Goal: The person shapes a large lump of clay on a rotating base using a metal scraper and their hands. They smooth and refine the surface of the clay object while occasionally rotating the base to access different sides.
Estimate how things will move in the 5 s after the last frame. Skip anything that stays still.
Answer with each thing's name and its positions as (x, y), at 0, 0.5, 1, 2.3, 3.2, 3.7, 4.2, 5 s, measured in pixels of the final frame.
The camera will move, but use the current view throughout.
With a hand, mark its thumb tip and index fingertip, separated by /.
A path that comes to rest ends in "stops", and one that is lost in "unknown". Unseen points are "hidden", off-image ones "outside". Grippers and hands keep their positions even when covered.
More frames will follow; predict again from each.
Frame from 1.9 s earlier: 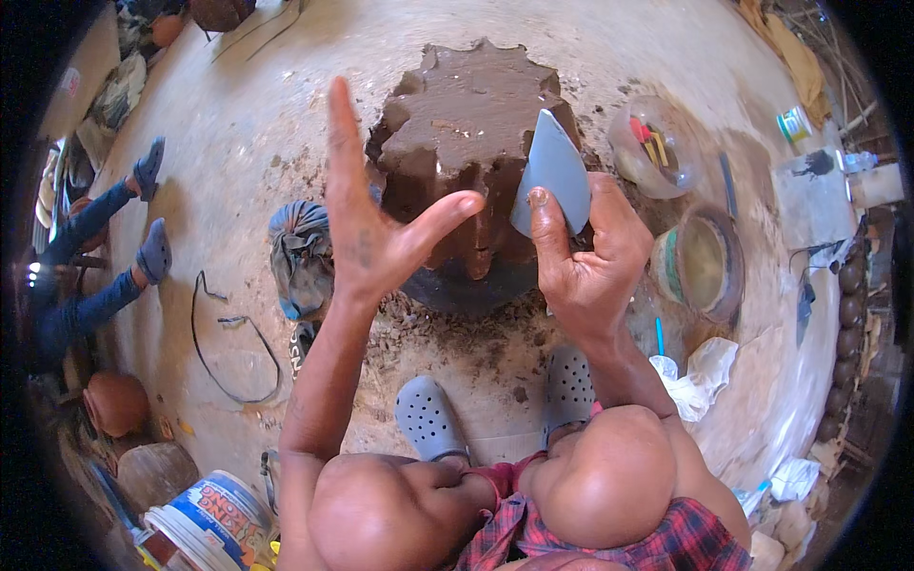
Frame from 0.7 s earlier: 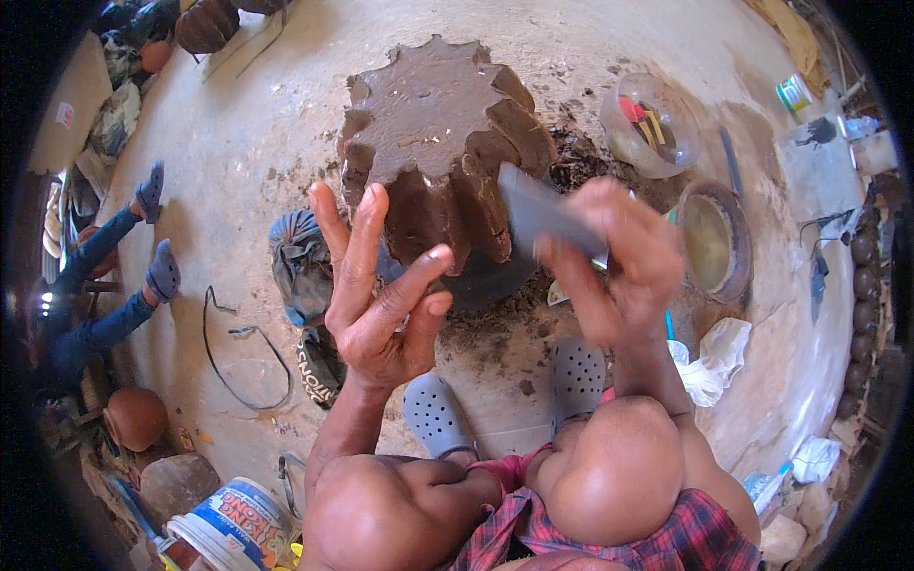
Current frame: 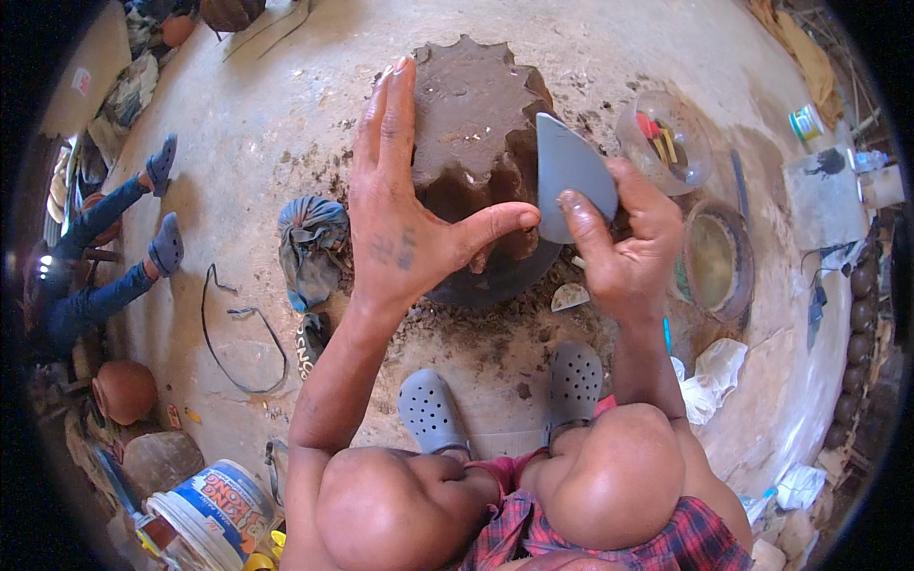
grey-blue half-moon scraper: (571, 176) (538, 166) (533, 286) (498, 165) (563, 178) (554, 170) (557, 168) (502, 243)
large ribbed clay pot: (474, 143) (457, 142) (468, 149) (473, 140) (462, 155) stops
dark round rotating base: (493, 280) (495, 281) hidden (459, 282) (486, 281) (486, 283) (483, 282) (476, 285)
left hand: (513, 204)/(401, 62) (499, 183)/(389, 73) (509, 296)/(488, 224) (487, 189)/(366, 91) (486, 215)/(359, 111) (492, 213)/(354, 111) (490, 214)/(355, 117) (483, 219)/(328, 113)
right hand: (572, 197)/(572, 174) (539, 194)/(538, 170) (554, 279)/(544, 267) (522, 202)/(514, 170) (581, 202)/(590, 200) (558, 190)/(560, 172) (560, 194)/(562, 168) (543, 221)/(525, 211)

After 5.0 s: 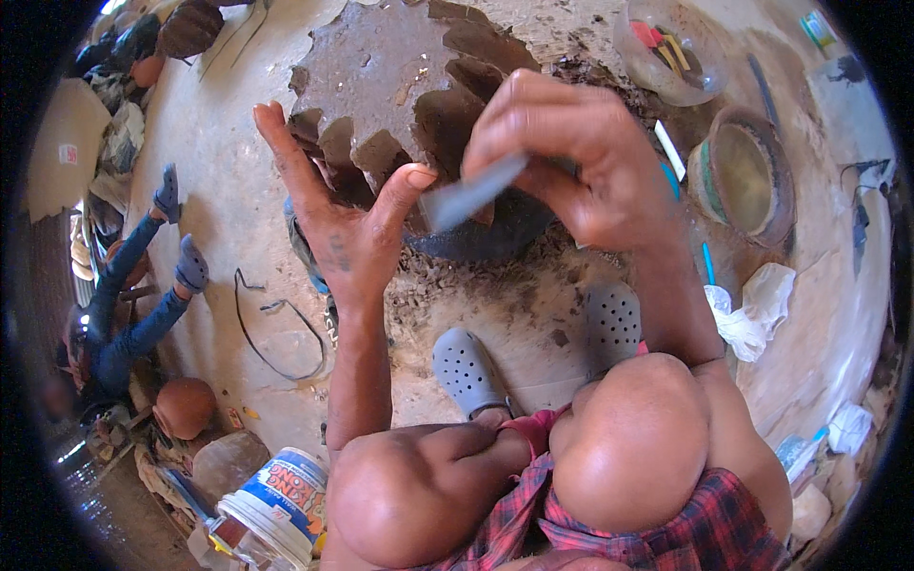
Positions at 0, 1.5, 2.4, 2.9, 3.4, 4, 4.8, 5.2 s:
grey-blue half-moon scraper: (473, 193) (524, 105) (599, 70) (673, 209) (638, 266) stops
large ribbed clay pot: (407, 107) (421, 139) stops
left hand: (445, 171)/(258, 114) (459, 329)/(466, 279) (295, 216)/(242, 106) (336, 221)/(353, 219) (407, 222)/(423, 236) (452, 239)/(467, 252) (449, 244)/(457, 262) (444, 247)/(455, 251)
right hand: (510, 158)/(477, 153) (537, 145)/(532, 106) (597, 113)/(599, 92) (674, 207)/(667, 180) (494, 118)/(501, 78) (548, 92)/(553, 67) (614, 120)/(629, 106) (518, 115)/(519, 86)

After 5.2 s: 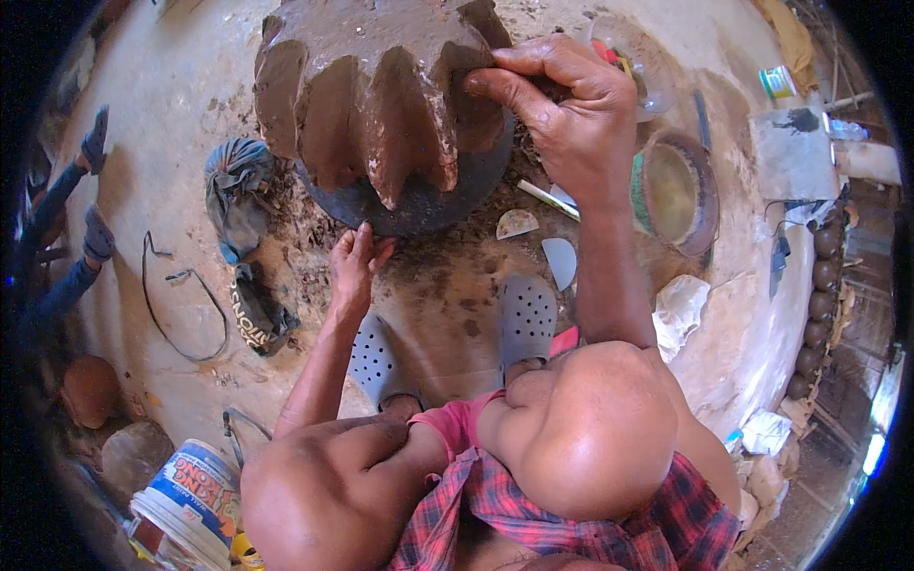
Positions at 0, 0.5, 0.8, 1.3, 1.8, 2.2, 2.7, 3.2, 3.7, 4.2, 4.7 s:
left hand: (362, 225)/(372, 230) (359, 223)/(366, 235) (363, 223)/(371, 235) (364, 222)/(368, 241) (362, 225)/(363, 245) (363, 225)/(370, 235) (365, 228)/(376, 236) (367, 225)/(368, 249) (368, 227)/(370, 248) stops
right hand: (482, 85)/(490, 59) (538, 94)/(534, 66) (485, 61)/(487, 48) (546, 109)/(544, 102) (488, 67)/(487, 42) (541, 139)/(535, 133) (482, 108)/(470, 51) (538, 140)/(536, 129) (489, 107)/(509, 103) (484, 61)/(518, 86) (546, 111)/(524, 67)

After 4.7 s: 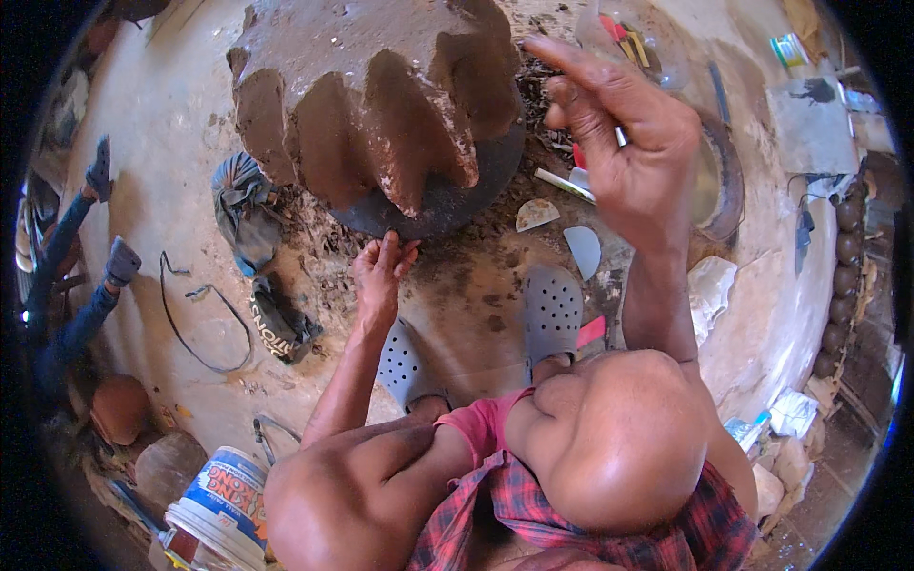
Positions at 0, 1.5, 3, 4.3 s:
large ribbed clay pot: (374, 89) (388, 79) (398, 87) (398, 87)
dark round rotating base: (436, 208) (414, 215) (432, 171) (432, 171)
left hand: (389, 230)/(392, 253) (374, 224)/(382, 224) (353, 212)/(363, 211) (347, 216)/(356, 212)
right hand: (556, 102)/(526, 55) (435, 91)/(503, 91) (476, 79)/(537, 75) (494, 161)/(525, 146)

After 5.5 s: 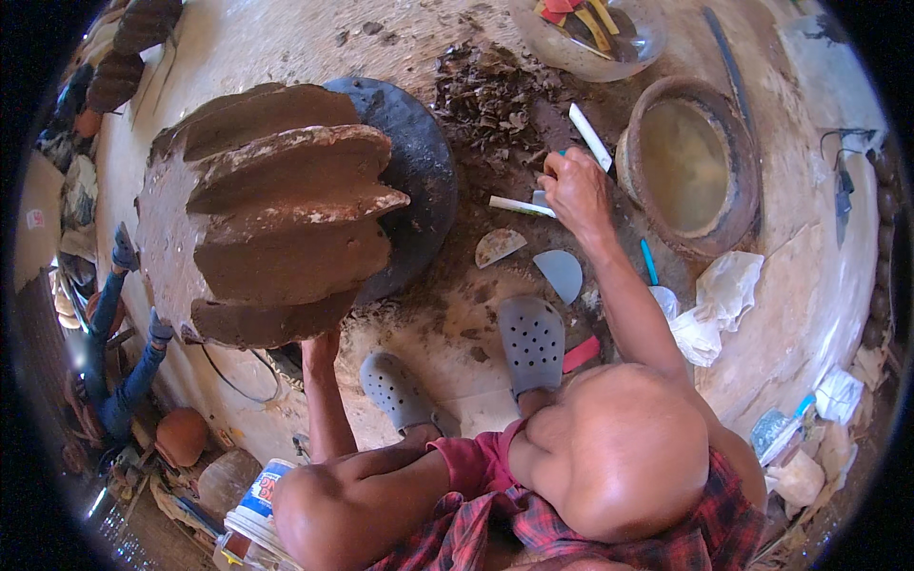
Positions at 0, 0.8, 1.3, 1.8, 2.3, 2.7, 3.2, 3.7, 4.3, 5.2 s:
large ribbed clay pot: (264, 214) (264, 214) (264, 214) (264, 214) (264, 214) (264, 214) (264, 214) (264, 214) (264, 214) (299, 180)
dark round rotating base: (417, 193) (417, 193) (417, 193) (417, 193) (417, 193) (417, 193) (417, 193) (417, 193) (417, 193) (407, 232)
left hand: (330, 304)/(314, 281) (326, 294)/(328, 278) (336, 288)/(340, 272) (331, 278)/(342, 267) (295, 314)/(299, 308) (337, 322)/(338, 316) (437, 328)/(444, 321) (457, 329)/(471, 333) (436, 320)/(453, 320) (336, 275)/(321, 262)
right hand: (546, 177)/(551, 171) (538, 123)/(539, 108) (539, 142)/(536, 130) (543, 172)/(544, 157) (564, 174)/(570, 172) (500, 230)/(491, 203) (441, 342)/(442, 329) (471, 344)/(474, 336) (457, 326)/(455, 317) (387, 239)/(388, 216)

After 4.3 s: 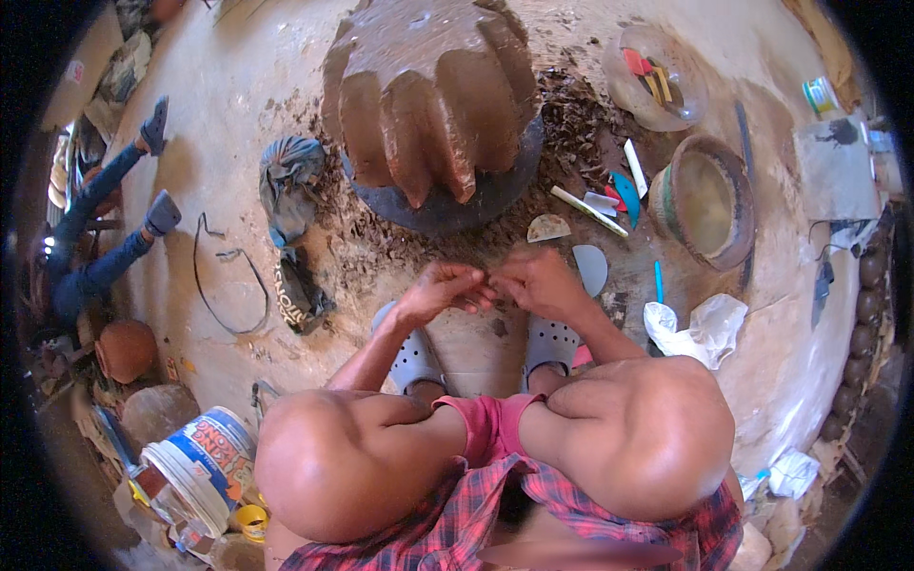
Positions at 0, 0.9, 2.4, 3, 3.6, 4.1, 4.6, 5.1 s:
left hand: (480, 275)/(490, 284) (389, 212)/(368, 203) (366, 215)/(367, 214) (377, 219)/(372, 207) (370, 217)/(366, 205) (376, 221)/(370, 209) (403, 225)/(394, 213) (410, 223)/(399, 212)
right hand: (502, 281)/(499, 275) (520, 150)/(528, 133) (498, 152)/(502, 135) (491, 183)/(511, 127) (478, 196)/(498, 132) (477, 202)/(511, 146) (568, 86)/(563, 64) (518, 135)/(528, 114)

